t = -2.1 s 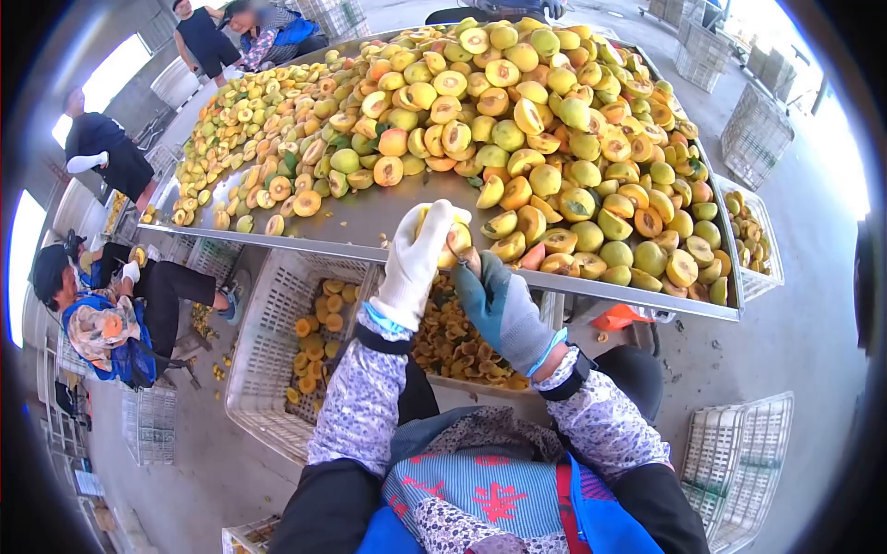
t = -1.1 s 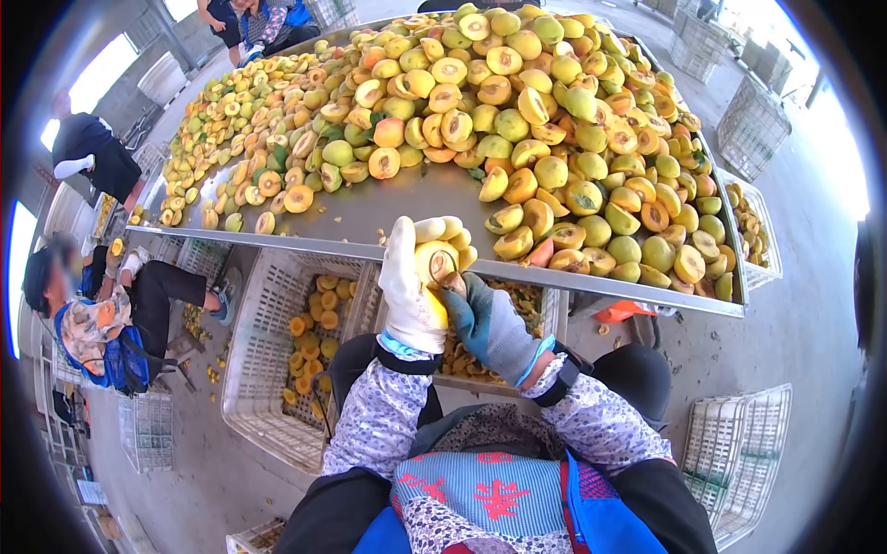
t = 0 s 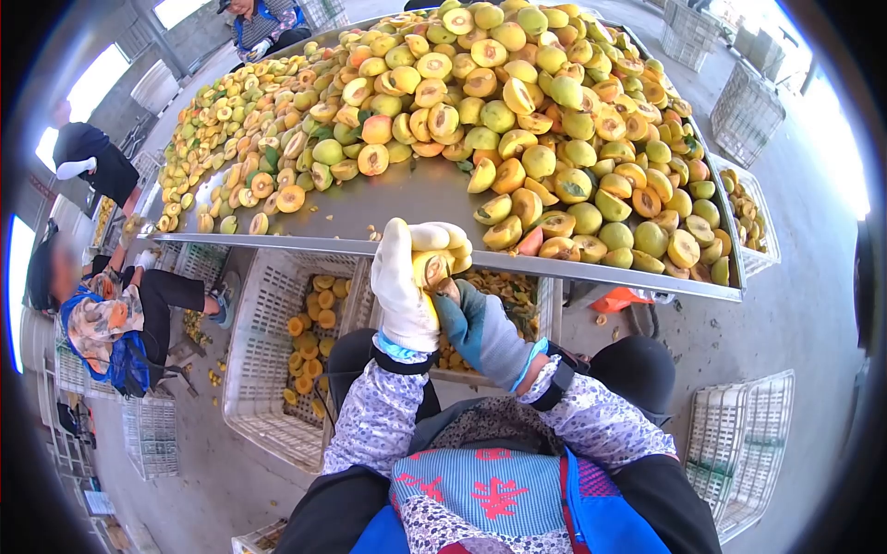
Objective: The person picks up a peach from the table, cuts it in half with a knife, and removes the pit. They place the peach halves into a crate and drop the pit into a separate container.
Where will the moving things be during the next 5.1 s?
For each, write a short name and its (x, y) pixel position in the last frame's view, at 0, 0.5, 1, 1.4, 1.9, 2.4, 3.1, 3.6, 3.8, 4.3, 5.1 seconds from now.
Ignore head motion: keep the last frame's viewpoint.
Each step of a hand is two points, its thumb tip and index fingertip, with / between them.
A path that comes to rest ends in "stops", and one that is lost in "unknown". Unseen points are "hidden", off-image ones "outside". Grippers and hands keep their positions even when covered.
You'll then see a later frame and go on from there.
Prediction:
small metal pitting knife: (442, 283) (450, 282) (445, 307) (450, 289) (458, 265) (466, 239) (453, 244) (457, 253) (450, 258) (449, 286) (457, 302)
yellow peach half: (431, 269) (444, 267) (405, 252) hidden hidden hidden hidden hidden hidden hidden hidden
yellow peach half: (373, 159) (373, 159) (373, 159) (373, 159) (395, 173) (455, 215) (438, 229) (450, 233) (447, 242) (460, 267) (299, 185)
left hand: (385, 227)/(430, 236) (427, 208)/(470, 240) (368, 202)/(415, 195) (324, 185)/(318, 182) (405, 176)/(383, 169) (442, 171)/(466, 181) (399, 198)/(441, 193) (420, 199)/(459, 200) (410, 196)/(457, 214) (467, 216)/(483, 261) (322, 189)/(307, 170)
right hand: (436, 298)/(432, 301) (453, 290)/(455, 342) (447, 318)/(459, 348) (462, 309)/(478, 312) (433, 328)/(452, 324) (465, 261)/(471, 265) (451, 261)/(462, 259) (450, 263)/(435, 279) (451, 266)/(440, 305) (462, 294)/(470, 344) (460, 316)/(477, 314)

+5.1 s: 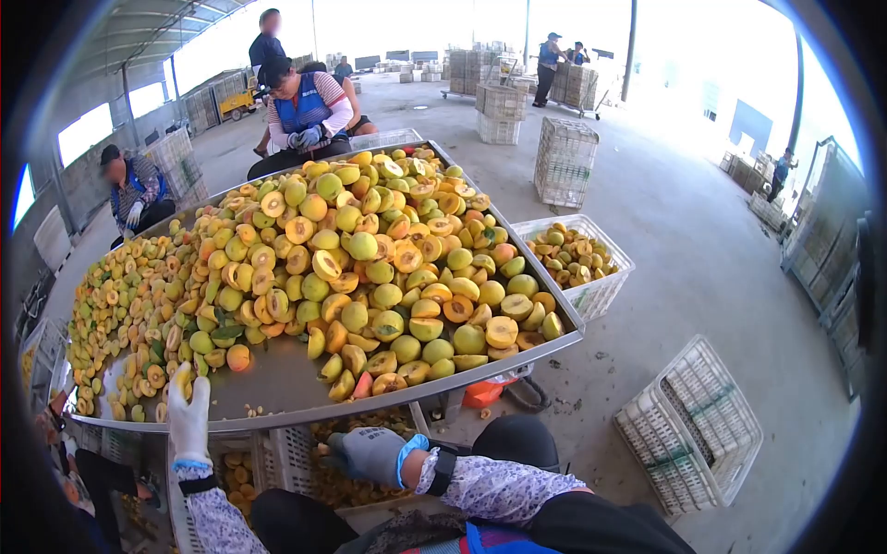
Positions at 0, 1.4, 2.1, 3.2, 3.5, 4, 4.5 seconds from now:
small metal pitting knife: (322, 449) (318, 385) (305, 408) (300, 423) (301, 423) (306, 443) (327, 441)
yellow peach half: hidden (291, 382) (284, 402) (295, 414) (298, 412) (274, 415) hidden
left hand: (199, 381)/(186, 366) (255, 366)/(284, 346) (252, 380)/(278, 378) (283, 375)/(310, 387) (273, 374)/(309, 380) (238, 379)/(266, 373) (265, 380)/(247, 374)
right hand: (326, 459)/(343, 453) (320, 400)/(327, 400) (301, 419)/(302, 433) (302, 428)/(323, 465) (304, 428)/(323, 465) (312, 453)/(326, 470) (329, 452)/(339, 447)

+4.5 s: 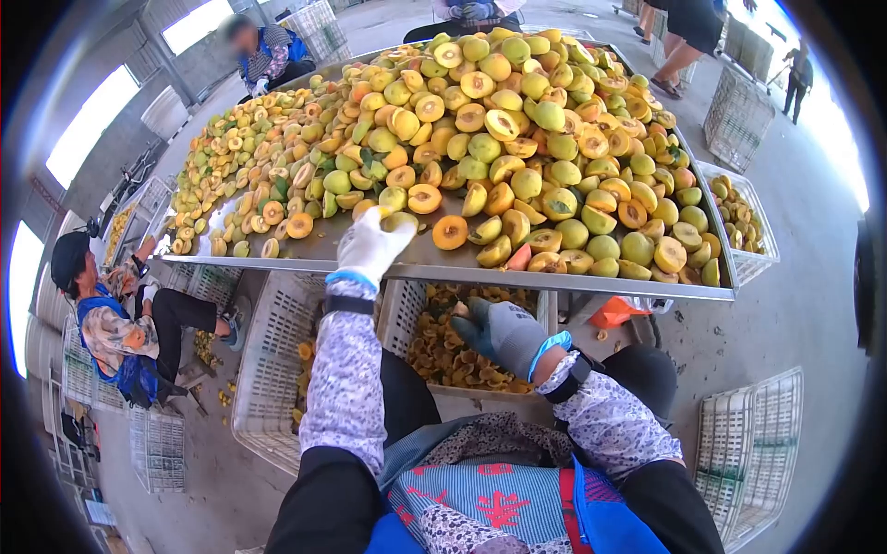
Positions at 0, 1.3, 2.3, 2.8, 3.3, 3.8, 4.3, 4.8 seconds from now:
small metal pitting knife: (459, 307) (464, 258) (445, 276) (445, 280) (438, 295) (460, 326) (465, 319) (469, 259)
yellow-green peach half: (399, 224) (451, 244) (446, 263) (446, 264) (433, 277) (358, 263) hidden hidden
left hand: (408, 226)/(386, 217) (420, 214)/(464, 210) (411, 213)/(464, 224) (406, 217)/(462, 224) (402, 222)/(450, 238) (322, 235)/(344, 216) (449, 222)/(427, 205) (440, 209)/(454, 204)
right hand: (458, 321)/(468, 318) (459, 275)/(461, 276) (450, 280)/(452, 335) (451, 289)/(448, 340) (436, 303)/(444, 347) (456, 336)/(467, 336) (461, 330)/(473, 329) (463, 276)/(473, 282)

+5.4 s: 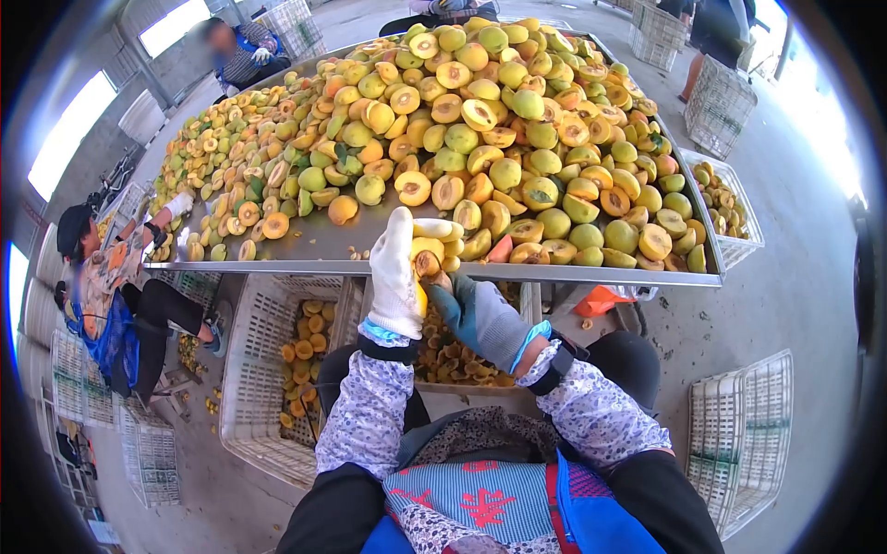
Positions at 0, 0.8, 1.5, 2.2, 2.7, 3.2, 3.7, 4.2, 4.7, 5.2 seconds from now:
small metal pitting knife: (437, 276) (436, 279) (455, 314) (439, 308) (459, 241) (438, 251) (434, 259) (421, 274) (425, 289) (424, 293)
orange-yellow peach half: (425, 258) (435, 261) (259, 266) hidden hidden hidden hidden hidden hidden hidden
orange-yellow peach half: (412, 187) (412, 187) (412, 187) (412, 199) (447, 229) (415, 234) (423, 240) (423, 257) (439, 270) (431, 281)
left hand: (392, 211)/(436, 223) (402, 219)/(450, 233) (274, 247)/(269, 242) (424, 214)/(411, 197) (415, 210)/(431, 185) (382, 209)/(414, 197) (386, 220)/(418, 211) (390, 213)/(429, 225) (427, 217)/(456, 262) (404, 223)/(448, 256)
right hand: (431, 289)/(442, 300) (434, 283)/(437, 323) (453, 327)/(468, 330) (440, 321)/(451, 316) (453, 252)/(444, 252) (434, 268)/(442, 273) (426, 271)/(426, 278) (426, 281)/(429, 327) (435, 291)/(437, 341) (436, 298)/(450, 355)

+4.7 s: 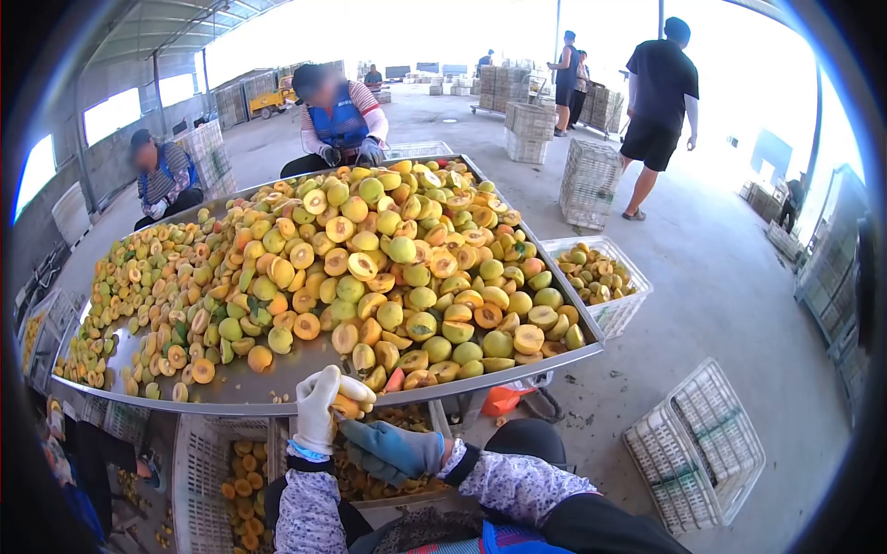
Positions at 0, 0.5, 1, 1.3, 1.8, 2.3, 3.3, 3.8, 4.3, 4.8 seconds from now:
small metal pitting knife: (338, 420) (337, 423) (336, 425) (332, 425) (331, 444) (362, 434) (337, 392) (338, 409) (338, 413) (341, 415)
orange-yellow peach half: (345, 404) (342, 413) (343, 411) (335, 415) (312, 409) (189, 415) hidden hidden hidden hidden
yellow peach half: (306, 327) (306, 327) (306, 327) (306, 327) (306, 327) (306, 327) (322, 379) (324, 397) (327, 401) (331, 403)
left hand: (329, 365)/(357, 396) (312, 371)/(350, 393) (314, 373)/(346, 393) (304, 372)/(336, 392) (281, 375)/(301, 376) (196, 410)/(195, 409) (293, 365)/(313, 348) (291, 371)/(314, 370) (291, 380)/(314, 376) (301, 368)/(330, 381)
right hand: (345, 420)/(357, 459) (347, 425)/(368, 466) (341, 429)/(359, 469) (340, 429)/(358, 466) (338, 449)/(357, 474) (361, 443)/(370, 441) (332, 404)/(335, 408) (332, 420)/(333, 424) (334, 423)/(329, 423) (339, 417)/(346, 444)

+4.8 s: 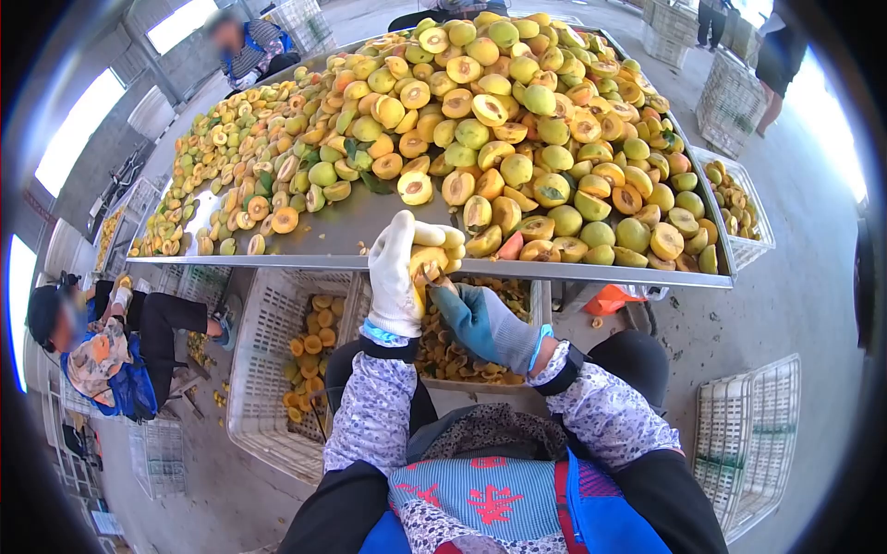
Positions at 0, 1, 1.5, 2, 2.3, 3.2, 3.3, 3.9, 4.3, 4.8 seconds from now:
small metal pitting knife: (438, 280) (453, 329) (452, 296) (456, 244) (443, 258) (437, 281) (435, 283) (431, 293) stops
yellow peach half: (428, 263) (330, 264) hidden hidden hidden hidden hidden hidden hidden hidden
pale yellow peach half: (414, 187) (414, 187) (418, 177) (445, 228) (422, 244) (426, 266) (425, 267) (432, 278) (433, 275) (432, 283)
left hand: (398, 214)/(432, 235) (293, 233)/(308, 232) (431, 182)/(398, 159) (417, 193)/(440, 193) (385, 213)/(424, 203) (383, 233)/(422, 231) (384, 234)/(425, 234) (426, 223)/(456, 261) (403, 219)/(456, 228) (419, 223)/(467, 251)
right hand: (436, 282)/(436, 316) (453, 339)/(471, 342) (452, 310)/(463, 308) (447, 261)/(453, 267) (440, 272)/(452, 274) (431, 294)/(426, 289) (428, 295)/(422, 293) (437, 297)/(455, 348) (442, 297)/(454, 346) (439, 304)/(452, 352)

